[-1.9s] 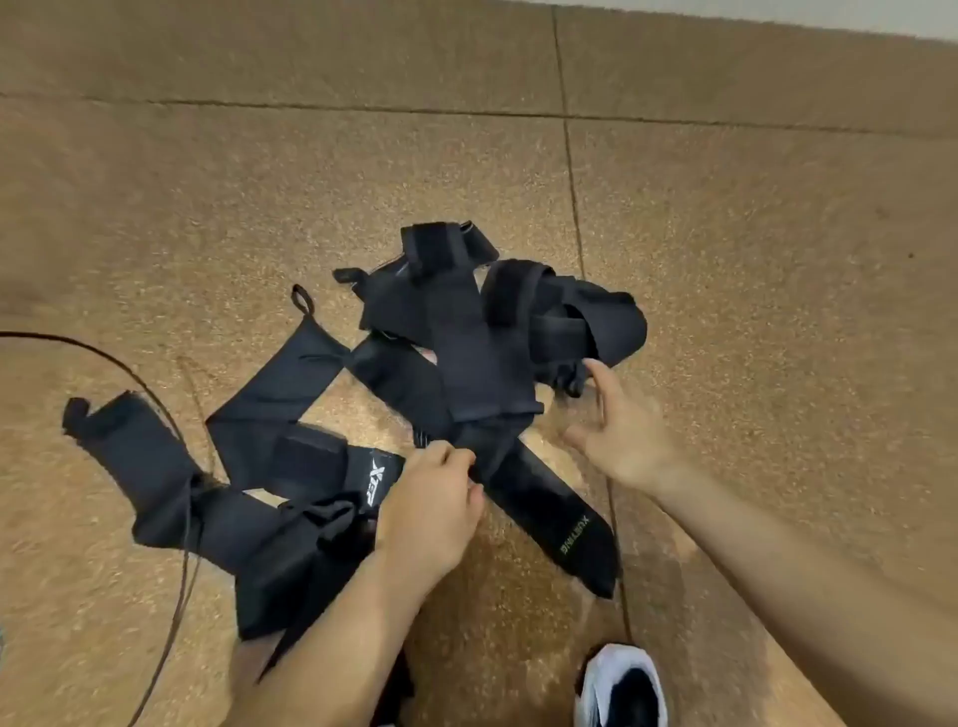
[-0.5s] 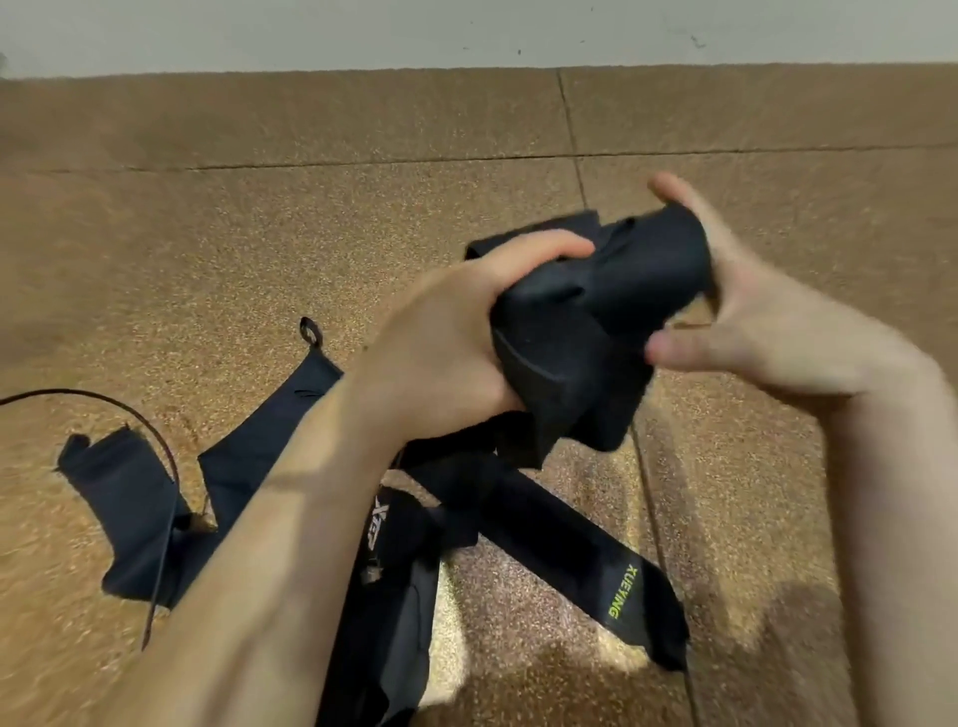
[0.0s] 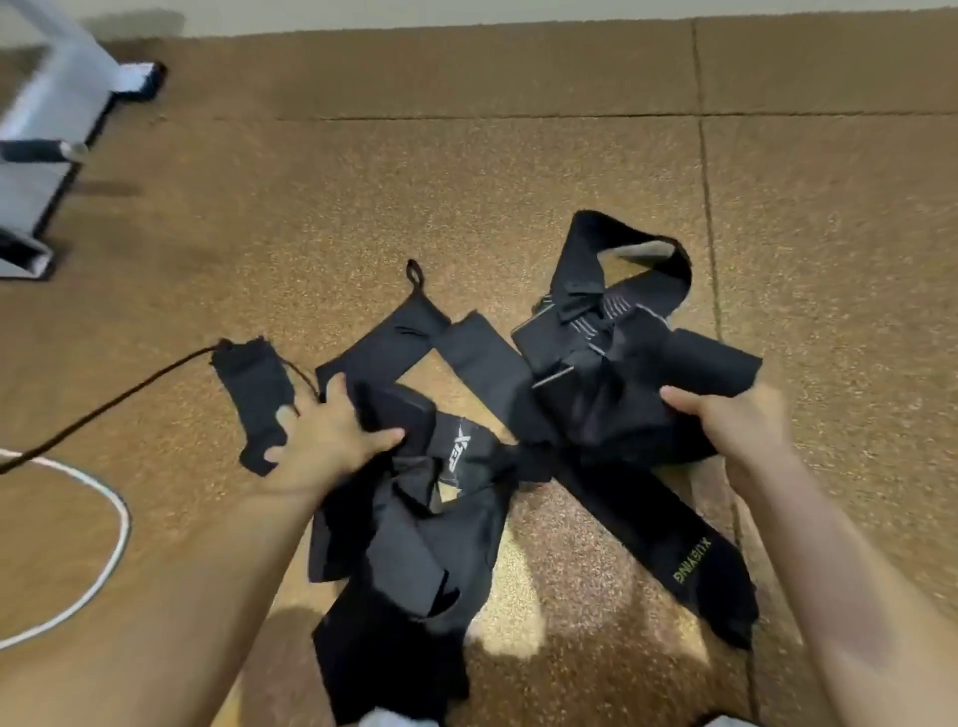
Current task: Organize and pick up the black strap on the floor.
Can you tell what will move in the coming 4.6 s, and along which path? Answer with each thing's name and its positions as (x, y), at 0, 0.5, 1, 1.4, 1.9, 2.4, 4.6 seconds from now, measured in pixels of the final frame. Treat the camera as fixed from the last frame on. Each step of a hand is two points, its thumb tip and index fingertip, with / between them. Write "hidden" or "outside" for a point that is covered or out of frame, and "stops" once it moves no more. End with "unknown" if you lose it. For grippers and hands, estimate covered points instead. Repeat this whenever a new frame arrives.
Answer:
pile of black straps: (509, 435) (484, 453) (565, 363) (553, 362) (551, 394) (692, 378) hidden
left hand: (402, 426)/(333, 374) (499, 427)/(428, 400) (568, 396)/(537, 315) (560, 397)/(507, 326) (563, 428)/(541, 347) (681, 382)/(756, 323) unknown
right hand: (656, 387)/(688, 370) (543, 468)/(554, 452) (628, 462)/(624, 482) (617, 255)/(665, 206) (529, 355)/(536, 320) (716, 313)/(680, 336) unknown

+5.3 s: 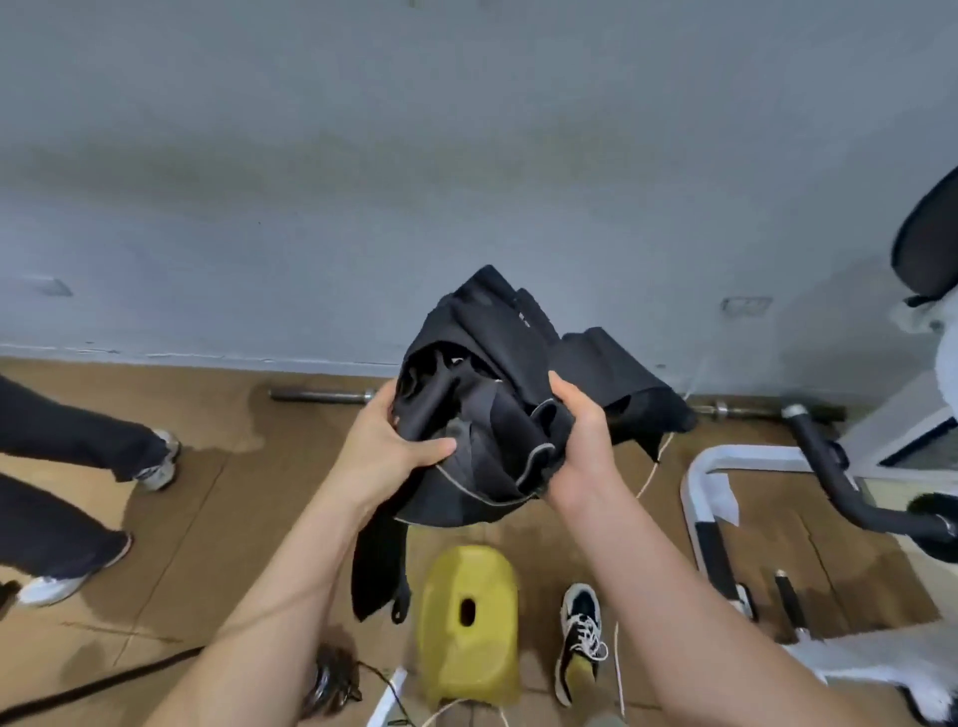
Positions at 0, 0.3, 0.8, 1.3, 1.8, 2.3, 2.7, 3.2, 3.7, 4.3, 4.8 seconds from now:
pile of black straps: (494, 405) (472, 349) (460, 311) (436, 354) (433, 387) (437, 409) (449, 417) (447, 427) stops
black strap with white trim: hidden hidden hidden hidden hidden hidden (438, 340) (448, 337) (464, 331) (454, 394) (455, 399)
black MANUEKLEAR strap: hidden hidden hidden (411, 299) (417, 322) (408, 345) hidden hidden hidden hidden hidden
left hand: (453, 451)/(434, 391) (447, 305)/(439, 276) (443, 243)/(436, 227) (347, 309)/(352, 290) (364, 329)/(368, 319) (373, 342)/(379, 336) (398, 364)/(405, 348) (421, 329)/(424, 331) (431, 340)/(437, 343) (448, 379)/(447, 372) (454, 362)/(464, 364)
right hand: (535, 378)/(510, 383) (529, 281)/(508, 279) (516, 230)/(498, 224) (410, 265)/(419, 270) (414, 295)/(428, 299) (424, 322)/(427, 327) (421, 322)/(418, 318) (436, 299)/(431, 301) (484, 323)/(494, 302) (467, 392)/(463, 391) (479, 400)/(472, 396)

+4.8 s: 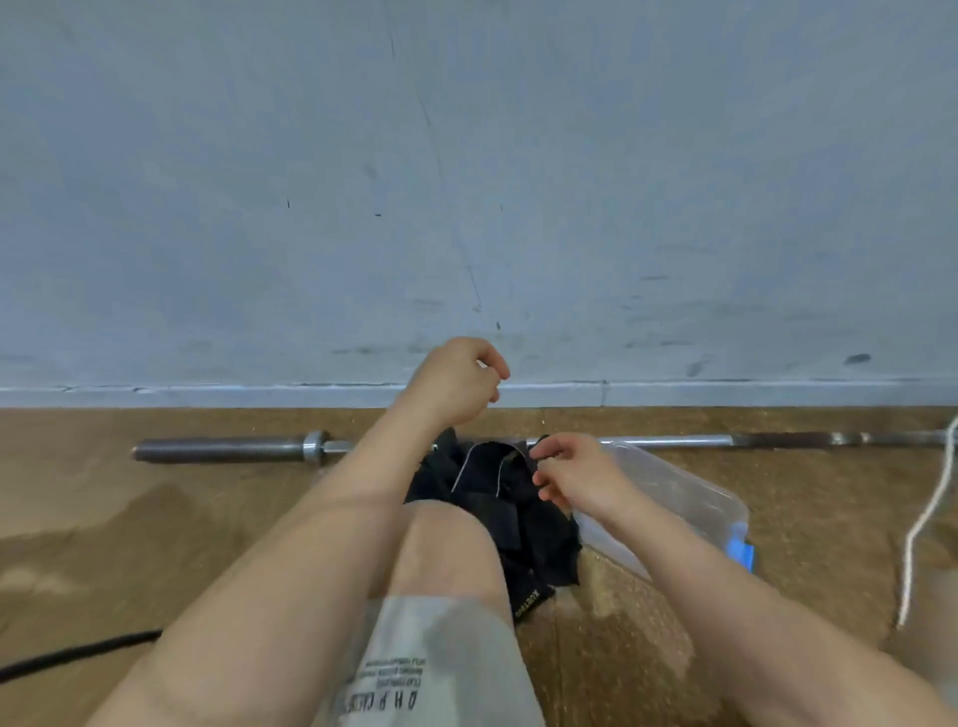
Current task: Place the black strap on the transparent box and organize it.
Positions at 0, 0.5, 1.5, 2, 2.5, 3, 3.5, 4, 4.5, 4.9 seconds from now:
black strap with white trim: (486, 472) (517, 504) (530, 557) (529, 544) (519, 632) stops
black MANUEKLEAR strap: hidden hidden (456, 553) (459, 538) (474, 446) (469, 337) (486, 402) (499, 479) (552, 516) (520, 582)
left hand: (479, 374)/(510, 378) (518, 506)/(528, 506) (540, 582)/(542, 589) (449, 519)/(446, 512) (450, 419)/(459, 398) (410, 294)/(416, 277) (442, 413)/(379, 374) (468, 460)/(511, 408) (495, 537)/(503, 532) (525, 513)/(530, 509)
right hand: (549, 470)/(531, 462) (531, 542)/(510, 520) (520, 567)/(523, 553) (516, 561)/(549, 520) (497, 512)/(486, 495) (476, 414)/(466, 411) (548, 428)/(562, 414) (506, 519)/(497, 384) (550, 515)/(538, 455) (495, 563)/(500, 555)

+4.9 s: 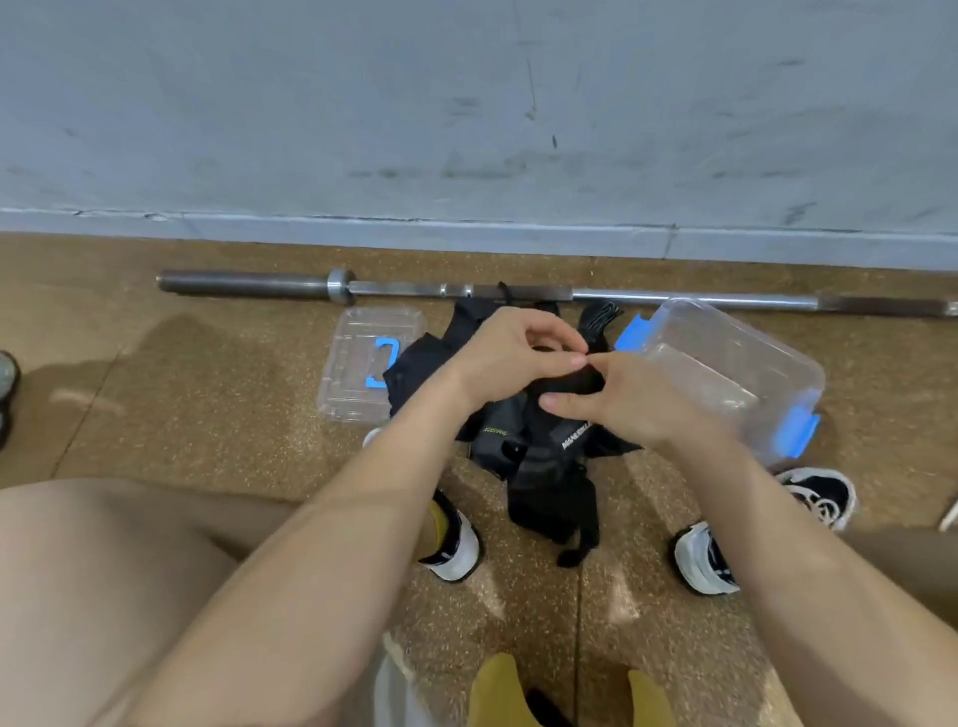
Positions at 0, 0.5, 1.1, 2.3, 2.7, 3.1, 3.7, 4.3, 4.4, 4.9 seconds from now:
black MANUEKLEAR strap: (566, 427) (597, 438) (613, 418) (588, 340) (525, 318) (554, 350) (578, 356) (567, 382) (501, 388) (372, 297)
black BOKEERSI strap: hidden hidden (608, 270) (543, 260) (485, 249) (505, 295) (455, 251) (409, 228) (422, 215) (342, 214)
black strap with white trim: hidden hidden hidden hidden hidden (472, 360) (493, 245) (492, 188) (541, 183) (396, 195)
black XUEYING strap: (497, 442) (512, 425) (536, 266) (377, 227) (369, 364) (369, 364) (369, 364) (369, 364) (369, 364) hidden
left hand: (579, 355)/(587, 351) (534, 443)/(512, 436) (554, 327)/(552, 235) (331, 171)/(341, 146) (414, 214)/(413, 240) (483, 302)/(465, 299) (385, 219)/(387, 230) (400, 228)/(389, 227) (443, 247)/(427, 228) (319, 195)/(318, 198)
right hand: (539, 406)/(544, 399) (588, 404)/(595, 385) (569, 287)/(588, 347) (561, 235)/(574, 239) (503, 229)/(499, 242) (540, 238)/(521, 270) (547, 267)/(573, 300) (528, 209)/(517, 264) (462, 197)/(460, 260) (368, 210)/(356, 233)

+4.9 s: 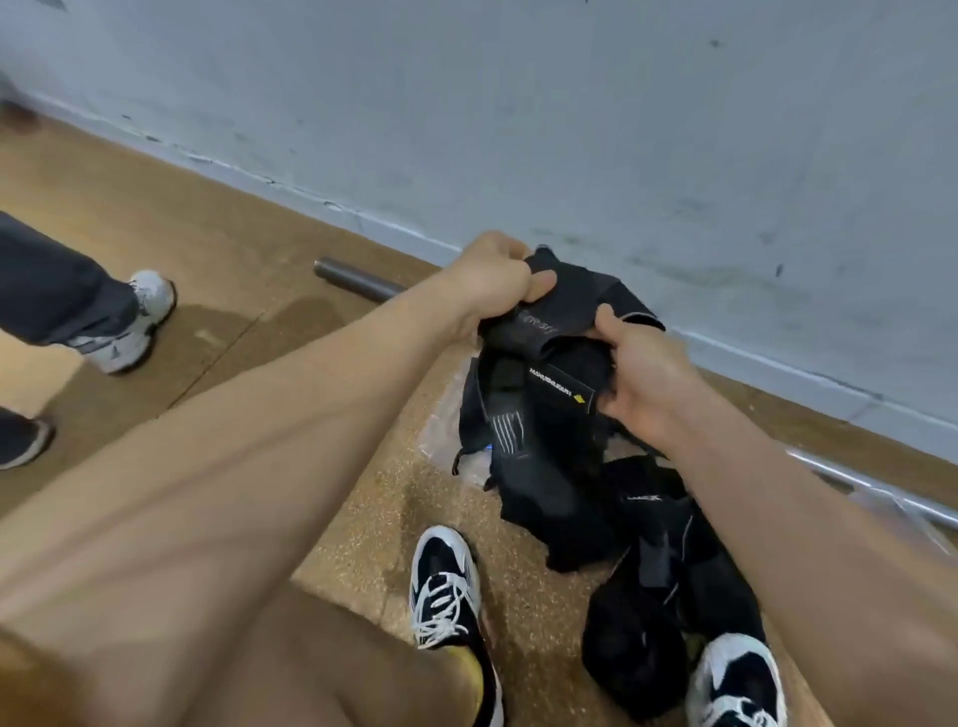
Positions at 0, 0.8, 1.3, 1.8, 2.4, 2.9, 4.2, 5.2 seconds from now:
pile of black straps: (606, 517) (606, 517) (606, 517) (606, 517) (606, 517) (606, 517) (606, 517) (572, 485)
black MANUEKLEAR strap: (561, 405) (494, 399) (400, 307) (397, 304) (390, 330) (363, 307) (370, 340) (370, 340)
black BOKEERSI strap: (561, 307) (385, 336) (322, 277) (281, 366) stops
black strap with white trim: (629, 307) (521, 373) (453, 307) (455, 288) (380, 331) hidden (417, 354) (417, 354)
black XUEYING strap: (495, 407) (495, 407) (495, 407) (495, 407) (495, 407) (495, 407) (495, 407) (509, 389)
left hand: (545, 282)/(545, 286) (282, 169)/(275, 133) (155, 70)/(156, 58) (299, 188)/(335, 162) (280, 172)/(284, 175) (238, 83)/(262, 89) (413, 306)/(434, 318) (521, 399)/(504, 390)
right hand: (589, 311)/(561, 326) (470, 278)/(454, 286) (317, 116)/(290, 124) (309, 149)/(309, 165) (279, 141)/(305, 112) (291, 63)/(315, 126) (510, 364)/(506, 353) (584, 489)/(592, 458)

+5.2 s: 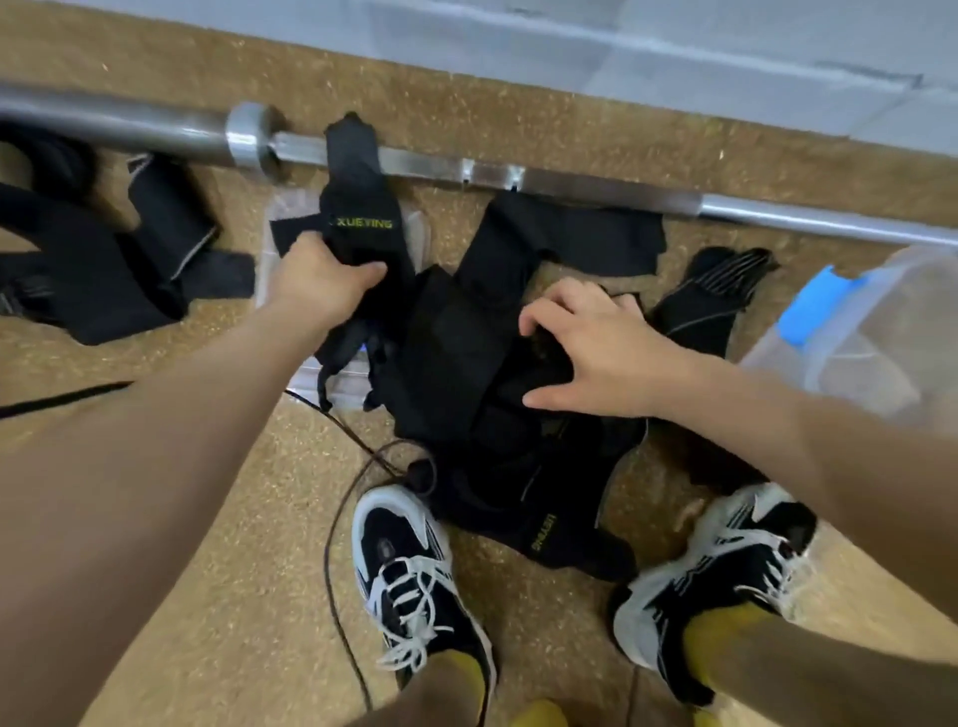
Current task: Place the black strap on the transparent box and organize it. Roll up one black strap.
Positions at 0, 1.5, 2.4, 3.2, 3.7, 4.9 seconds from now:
pile of black straps: (501, 367) (598, 344) stops
black XUEYING strap: (362, 240) (424, 445) hidden hidden hidden hidden
black XUEYING strap: (542, 517) (518, 531) hidden hidden outside outside
left hand: (382, 263)/(350, 253) (396, 437)/(430, 445) unknown
right hand: (522, 393)/(522, 332) (481, 524)/(485, 485) unknown

